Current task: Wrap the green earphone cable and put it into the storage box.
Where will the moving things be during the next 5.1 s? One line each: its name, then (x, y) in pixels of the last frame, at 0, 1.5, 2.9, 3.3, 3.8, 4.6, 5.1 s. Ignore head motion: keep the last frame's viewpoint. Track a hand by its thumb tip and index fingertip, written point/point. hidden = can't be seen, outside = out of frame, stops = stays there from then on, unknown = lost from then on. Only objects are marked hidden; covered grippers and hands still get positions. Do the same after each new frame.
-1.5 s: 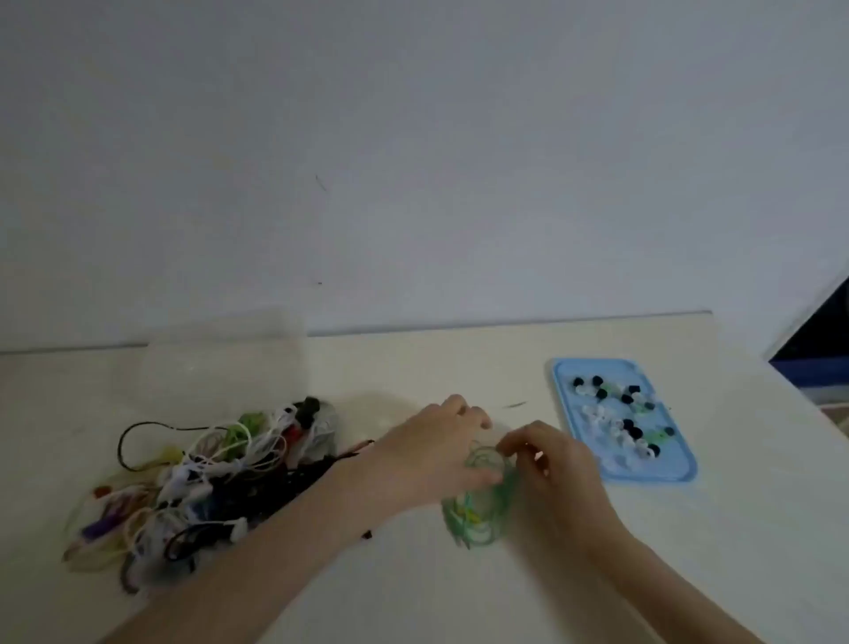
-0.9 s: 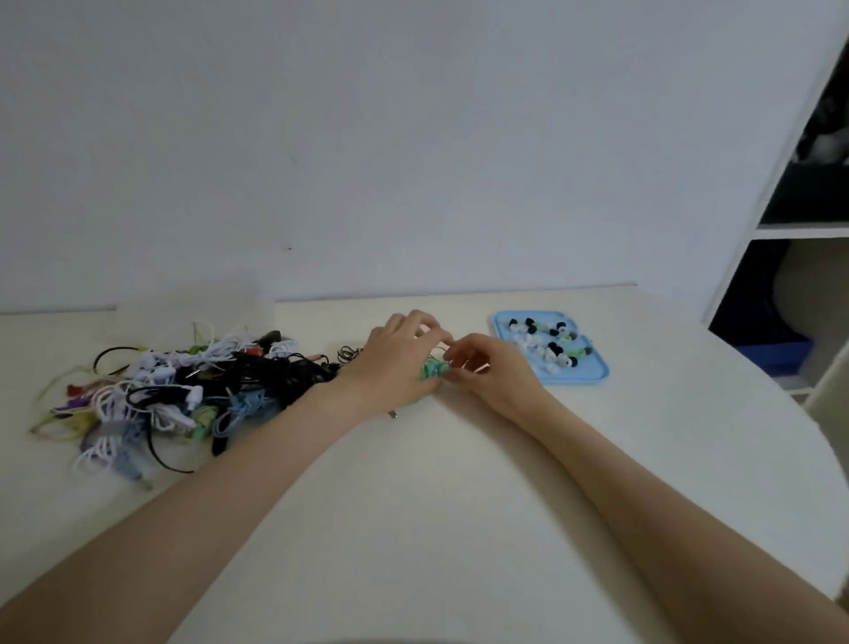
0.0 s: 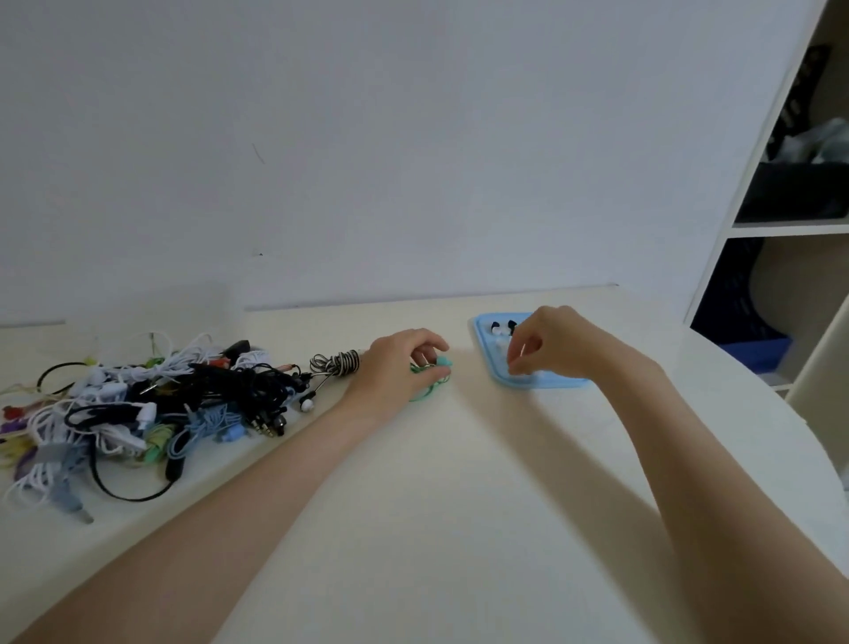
green earphones: (427, 378) (416, 390) (417, 390) (415, 390) (414, 393) (418, 397) (437, 394)
white ear tip: hidden (446, 346) (451, 348) (446, 343) (450, 349) (447, 350) (467, 343)
left hand: (448, 369)/(447, 351) (444, 356)/(444, 345) (446, 358)/(445, 349) (438, 345)/(442, 343) (442, 354)/(445, 346) (447, 356)/(451, 336) (471, 349)/(475, 341)
right hand: (511, 366)/(509, 365) (452, 345)/(444, 342) (459, 348)/(453, 345) (453, 345)/(446, 341) (457, 351)/(447, 345) (448, 347)/(446, 345) (554, 319)/(532, 320)

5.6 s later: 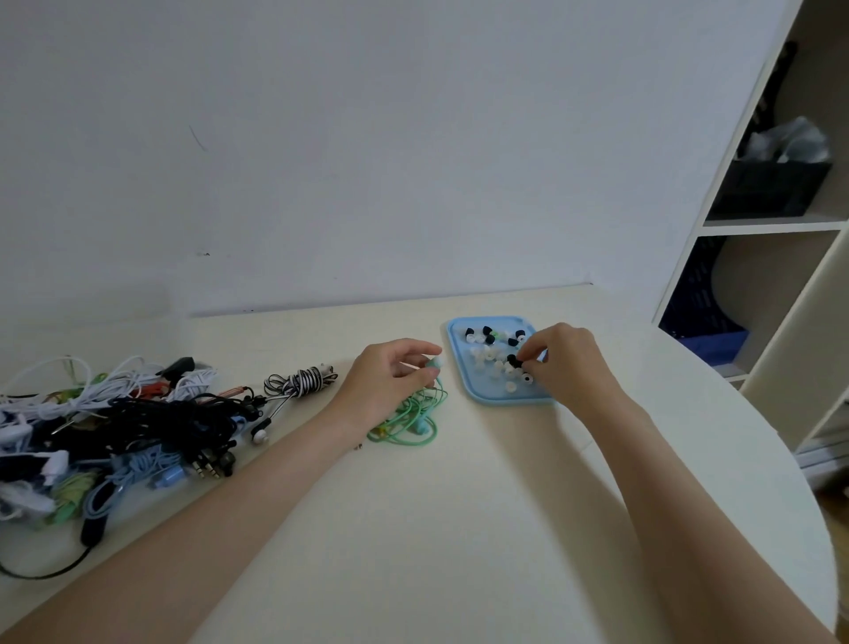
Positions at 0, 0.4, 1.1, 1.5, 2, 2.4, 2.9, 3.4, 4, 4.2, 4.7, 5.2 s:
green earphones: (410, 414) (412, 416) (387, 421) (380, 410) stops
blue tray of ear tips: (504, 359) (499, 358) (416, 357) stops
white ear tip: (436, 363) (448, 364) (397, 349) (446, 327) hidden hidden hidden hidden hidden hidden hidden hidden
green ear tip: hidden hidden hidden (449, 361) (449, 361) (431, 354) (406, 344) (402, 348) (407, 354) stops
left hand: (439, 367)/(444, 350) (448, 370)/(453, 361) (400, 364)/(390, 342) (382, 343)/(380, 330) (401, 363)/(399, 349) (400, 363)/(399, 351) (395, 357)/(399, 343) (394, 360)/(397, 344) (399, 365)/(402, 346) stops
right hand: (535, 356)/(517, 353) (516, 357)/(509, 354) (402, 349)/(399, 346) (447, 323)/(446, 325) (457, 346)/(445, 346) (452, 350)/(441, 354) (414, 349)/(402, 345) (409, 349)/(394, 344) (414, 354)/(403, 350) (413, 357)/(404, 352) (411, 356)/(406, 352) (414, 365)/(408, 358)

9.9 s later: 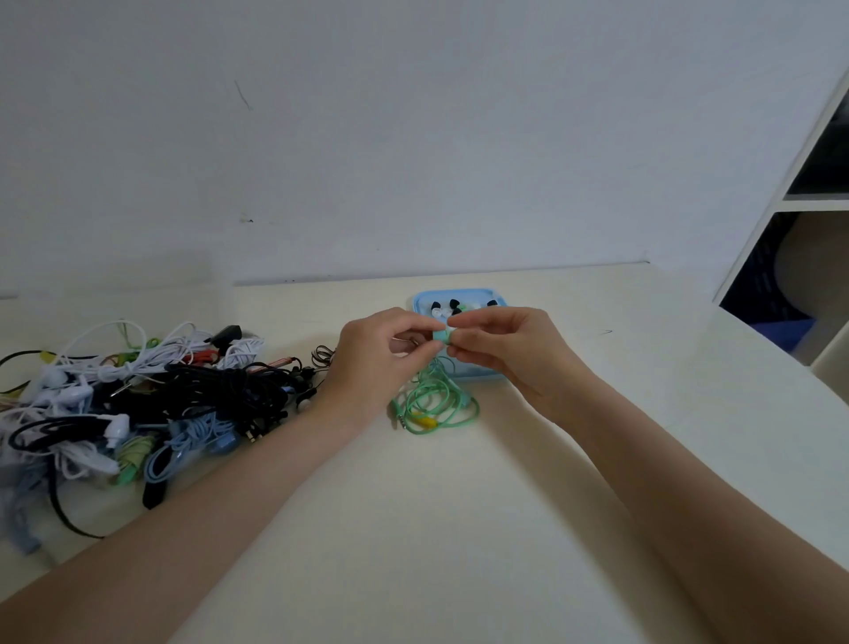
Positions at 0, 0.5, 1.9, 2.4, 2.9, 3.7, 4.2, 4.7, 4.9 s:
green ear tip: (447, 336) (448, 328) hidden (441, 334) (442, 332) (445, 325) (447, 328) (427, 330) (427, 350)
left hand: (439, 343)/(449, 323) (438, 345)/(446, 325) (441, 345)/(448, 324) (438, 344)/(449, 320) (435, 340)/(444, 322) (435, 334)/(445, 320) (438, 337)/(445, 324) (418, 327)/(426, 330) (417, 342)/(423, 342)
right hand: (452, 335)/(447, 323) (444, 336)/(441, 324) (446, 346)/(436, 340) (442, 342)/(435, 329) (441, 338)/(434, 324) (440, 335)/(437, 321) (443, 336)/(441, 320) (513, 285)/(501, 286) (514, 326)/(501, 326)

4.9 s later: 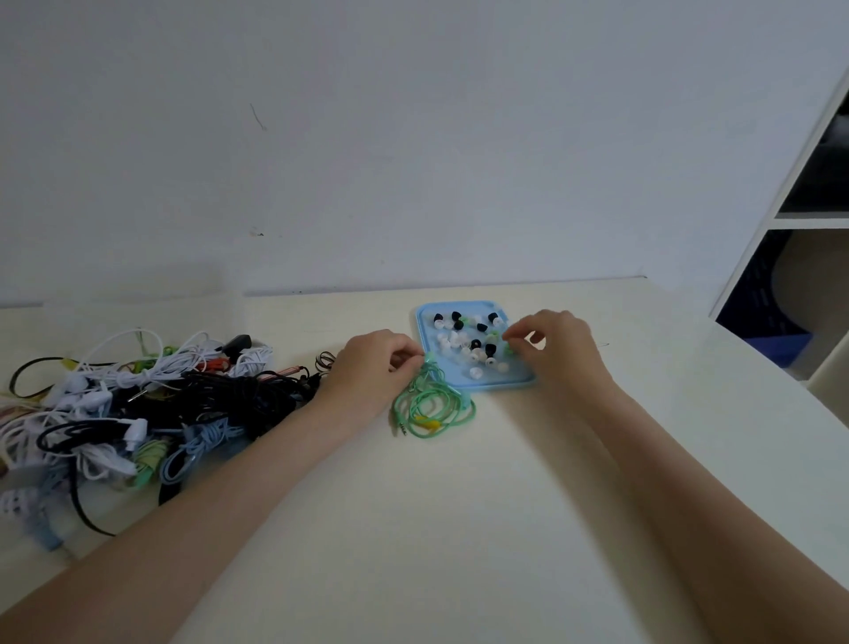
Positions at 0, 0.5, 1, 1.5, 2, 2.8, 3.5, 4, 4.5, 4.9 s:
green ear tip: (508, 351) (489, 344) (468, 336) (445, 354) (447, 348) (447, 357) (446, 348) (448, 352) (445, 342) (438, 342)
left hand: (421, 353)/(426, 353) (464, 359)/(469, 352) (459, 365)/(458, 360) (458, 362)/(444, 353) (447, 360)/(449, 338) (439, 365)/(441, 350) (438, 354)/(440, 341) (438, 360)/(445, 345) (437, 349)/(440, 338) (432, 343)/(433, 334)
right hand: (514, 338)/(501, 338) (491, 331)/(487, 330) (476, 332)/(468, 331) (451, 349)/(443, 350) (457, 346)/(447, 339) (455, 356)/(446, 346) (453, 346)/(445, 337) (453, 357)/(452, 352) (452, 343)/(440, 334) (449, 343)/(440, 335)

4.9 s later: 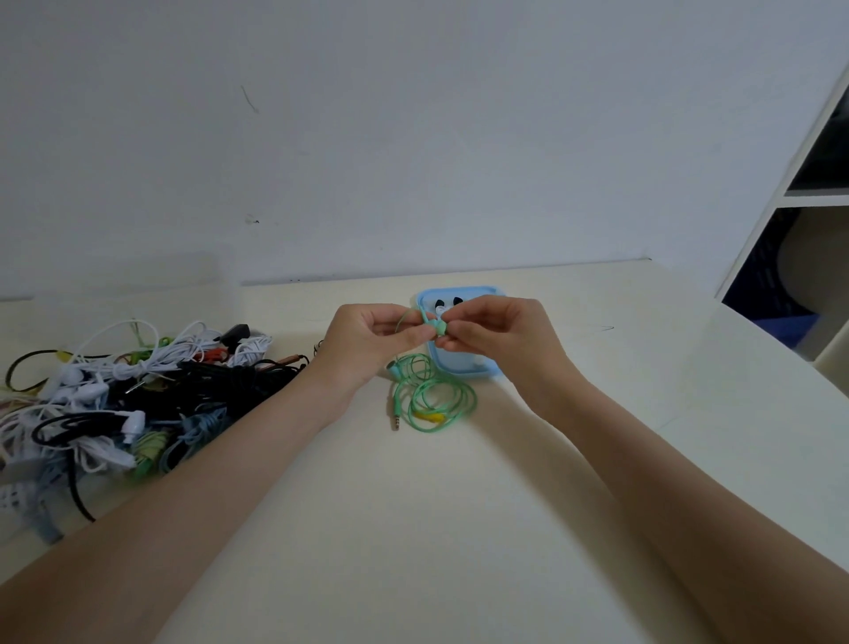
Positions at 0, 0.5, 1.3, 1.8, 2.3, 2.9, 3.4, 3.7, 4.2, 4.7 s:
left hand: (434, 329)/(435, 320) (437, 331)/(436, 320) (439, 344)/(442, 330) (443, 337)/(451, 327) (441, 343)/(449, 328) (443, 344)/(449, 333) (436, 334)/(438, 322) (438, 334)/(441, 330) (450, 361)/(443, 345) (434, 347)/(441, 338)
right hand: (452, 328)/(442, 321) (452, 327)/(441, 317) (451, 334)/(442, 326) (457, 330)/(449, 325) (458, 336)/(449, 334) (455, 337)/(446, 329) (455, 327)/(444, 322) (445, 335)/(443, 327) (444, 355)/(454, 340) (444, 349)/(437, 335)

